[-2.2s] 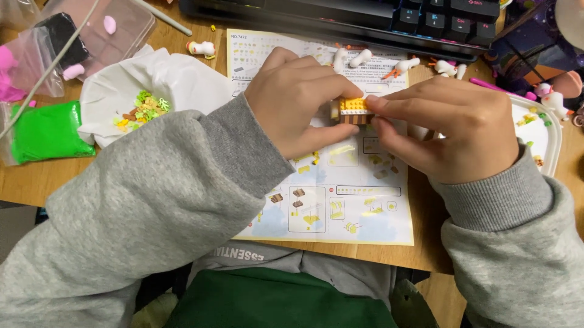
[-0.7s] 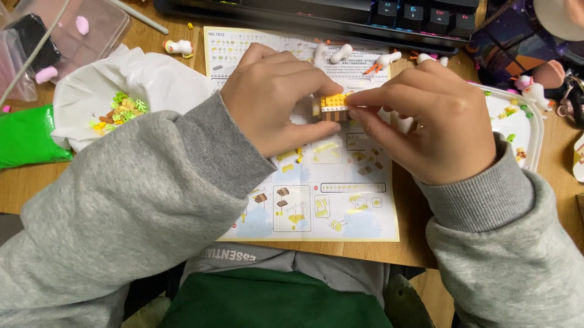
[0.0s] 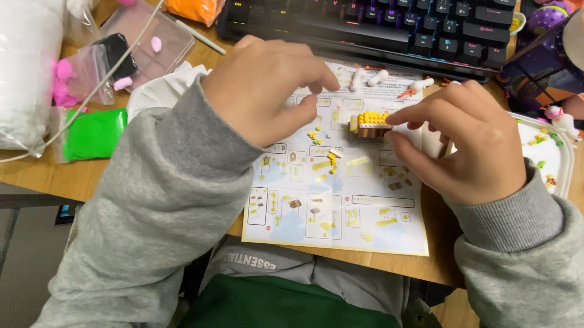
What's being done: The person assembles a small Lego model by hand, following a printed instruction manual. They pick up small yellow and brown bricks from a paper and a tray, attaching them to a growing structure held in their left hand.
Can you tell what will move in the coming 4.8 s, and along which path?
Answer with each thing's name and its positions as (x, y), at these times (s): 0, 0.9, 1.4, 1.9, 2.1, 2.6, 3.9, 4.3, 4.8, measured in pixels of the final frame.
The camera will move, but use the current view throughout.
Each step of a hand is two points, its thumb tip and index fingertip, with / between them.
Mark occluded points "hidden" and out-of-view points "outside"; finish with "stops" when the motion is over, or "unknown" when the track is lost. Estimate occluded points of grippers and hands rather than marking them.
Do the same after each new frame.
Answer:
yellow, white and brown Lego model: (370, 125) (370, 125) (370, 125) (370, 125) (370, 125) (370, 125) (370, 125) (377, 130) (381, 141)
tiny yellow brick: hidden hidden hidden hidden (389, 116) hidden (400, 117) (396, 127) (396, 123)
left hand: (312, 96)/(333, 88) (317, 121)/(316, 131) (324, 125)/(318, 124) (380, 110)/(371, 117) (389, 114)/(381, 120) (393, 124)/(391, 124) (371, 149)/(379, 107) (369, 141)/(378, 121) (373, 135)/(391, 128)
right hand: (396, 129)/(394, 122) (365, 138)/(369, 132) (402, 113)/(403, 107) (383, 131)/(381, 125) (385, 133)/(387, 127) (393, 131)/(393, 124) (400, 121)/(406, 119) (396, 132)/(400, 128) (398, 127)/(401, 127)

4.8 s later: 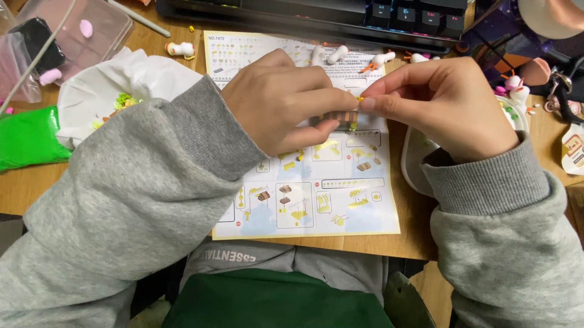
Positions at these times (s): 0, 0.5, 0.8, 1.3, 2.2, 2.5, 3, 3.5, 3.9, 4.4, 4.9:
left hand: (337, 113)/(354, 104) (336, 116)/(338, 115) (337, 115)/(340, 113) (336, 127)/(332, 113) (338, 128)/(330, 116) (338, 127)/(329, 118) (338, 126)/(327, 121) (339, 127)/(327, 122) (338, 134)/(326, 120) (336, 134)/(352, 116) (333, 127)/(354, 115)
right hand: (363, 103)/(366, 102) (359, 106)/(362, 109) (358, 109)/(363, 107) (360, 113)/(363, 110) (367, 115)/(365, 120) (368, 113)/(371, 119) (361, 106)/(376, 118) (370, 106)/(370, 112) (374, 97)/(375, 108) (367, 110)/(357, 109) (361, 105)/(357, 109)

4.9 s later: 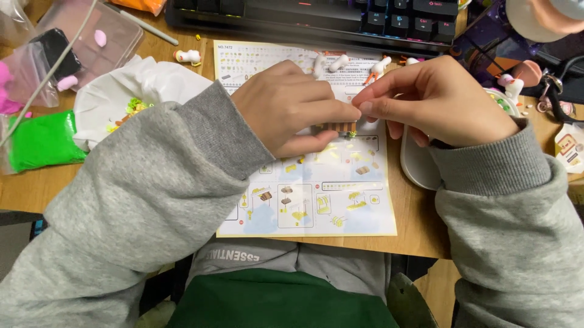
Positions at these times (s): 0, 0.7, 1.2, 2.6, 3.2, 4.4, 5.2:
yellow, white and brown Lego model: (339, 126) (337, 122) (336, 119) (337, 116) (338, 113) (338, 113) (337, 97)
left hand: (335, 128)/(354, 117) outside (286, 42)/(314, 37) (340, 126)/(353, 104) (341, 124)/(353, 104) (342, 125)/(353, 105) (337, 105)/(350, 79)
right hand: (361, 108)/(357, 111) (282, 133)/(301, 133) (314, 112)/(330, 106) (366, 106)/(371, 102) (366, 123)/(361, 105) (364, 121)/(357, 107) (351, 87)/(356, 91)

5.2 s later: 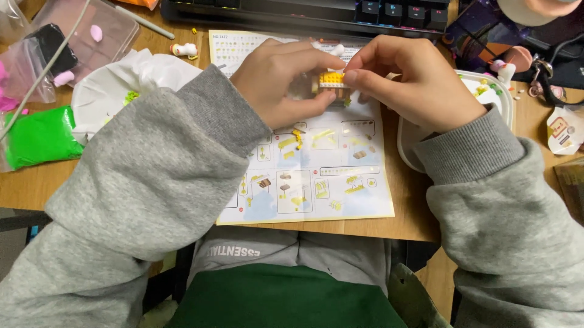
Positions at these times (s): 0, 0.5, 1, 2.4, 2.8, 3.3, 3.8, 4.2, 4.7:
left hand: (333, 93)/(344, 67) (333, 91)/(342, 69) (333, 97)/(343, 68) (332, 102)/(340, 65) (312, 100)/(323, 64) (293, 113)/(297, 75) (311, 109)/(312, 70) (322, 88)/(317, 62) (314, 94)/(303, 84)
right hand: (346, 75)/(351, 79) (346, 70)/(353, 79) (350, 67)/(350, 77) (350, 68)/(350, 73) (350, 71)/(352, 75) (345, 75)/(344, 64) (333, 96)/(338, 68) (342, 88)/(348, 59) (335, 92)/(334, 68)

